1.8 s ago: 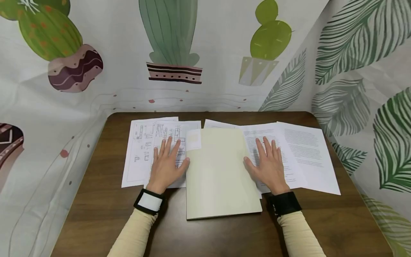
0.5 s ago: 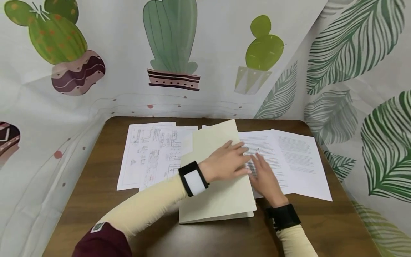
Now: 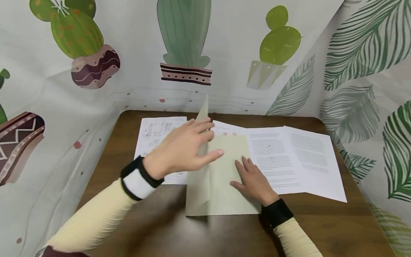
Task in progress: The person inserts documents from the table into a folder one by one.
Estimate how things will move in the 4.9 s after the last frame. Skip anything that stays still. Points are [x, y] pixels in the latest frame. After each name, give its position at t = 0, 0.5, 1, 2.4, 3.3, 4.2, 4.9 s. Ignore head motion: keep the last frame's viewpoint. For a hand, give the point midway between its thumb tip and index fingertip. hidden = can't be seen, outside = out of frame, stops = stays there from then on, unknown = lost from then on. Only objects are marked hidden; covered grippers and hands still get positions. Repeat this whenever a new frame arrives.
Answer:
cream folder with metal clip: [209, 171] [189, 171] [185, 172] stops
left hand: [212, 147] [143, 156] [151, 161] [189, 173] [185, 168] [187, 164] [190, 143]

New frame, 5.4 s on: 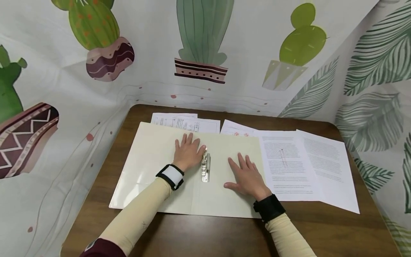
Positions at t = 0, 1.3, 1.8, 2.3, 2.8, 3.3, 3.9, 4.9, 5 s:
white sheet with plain text: [326, 169] [326, 169] [326, 169] [326, 169] [326, 169] [325, 164] [325, 165] [344, 156] [351, 152]
left hand: [199, 143] [197, 180] stops

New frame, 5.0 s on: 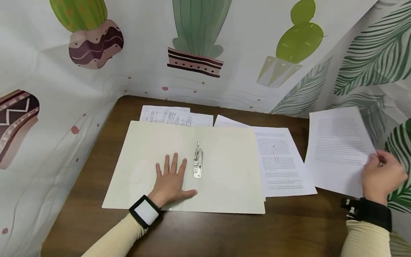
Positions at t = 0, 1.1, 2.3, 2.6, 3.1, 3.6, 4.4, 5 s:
white sheet with plain text: [340, 150] [280, 138] [233, 160] [229, 161] [227, 163] [226, 165] stops
right hand: [375, 153] [306, 142] [256, 158] [253, 159] [250, 161] [249, 163] [248, 164] [243, 169]

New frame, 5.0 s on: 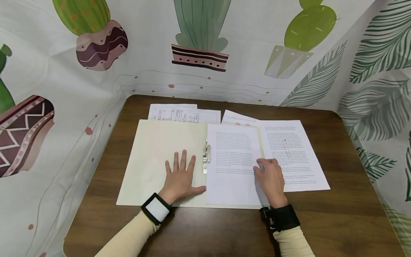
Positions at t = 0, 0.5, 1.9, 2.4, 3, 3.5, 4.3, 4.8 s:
right hand: [253, 164] [254, 163] [297, 146] [302, 150] [299, 153] [298, 154] [300, 153] [307, 151]

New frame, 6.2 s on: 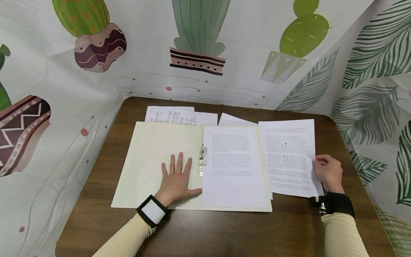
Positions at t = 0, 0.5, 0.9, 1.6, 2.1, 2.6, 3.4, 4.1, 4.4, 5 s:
printed sheet with red marks: [288, 157] [306, 144] [315, 132] [277, 140] [252, 154] [240, 160] [234, 164] stops
right hand: [312, 159] [335, 149] [345, 140] [305, 142] [278, 151] [263, 157] [257, 160] [256, 163] stops

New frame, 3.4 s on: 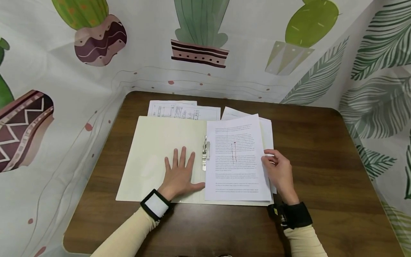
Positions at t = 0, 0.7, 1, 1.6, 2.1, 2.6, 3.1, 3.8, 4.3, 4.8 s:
right hand: [260, 155] [259, 158] [259, 159] [259, 160] [259, 160] [259, 160] [264, 156] [279, 143] [276, 142] [272, 142]

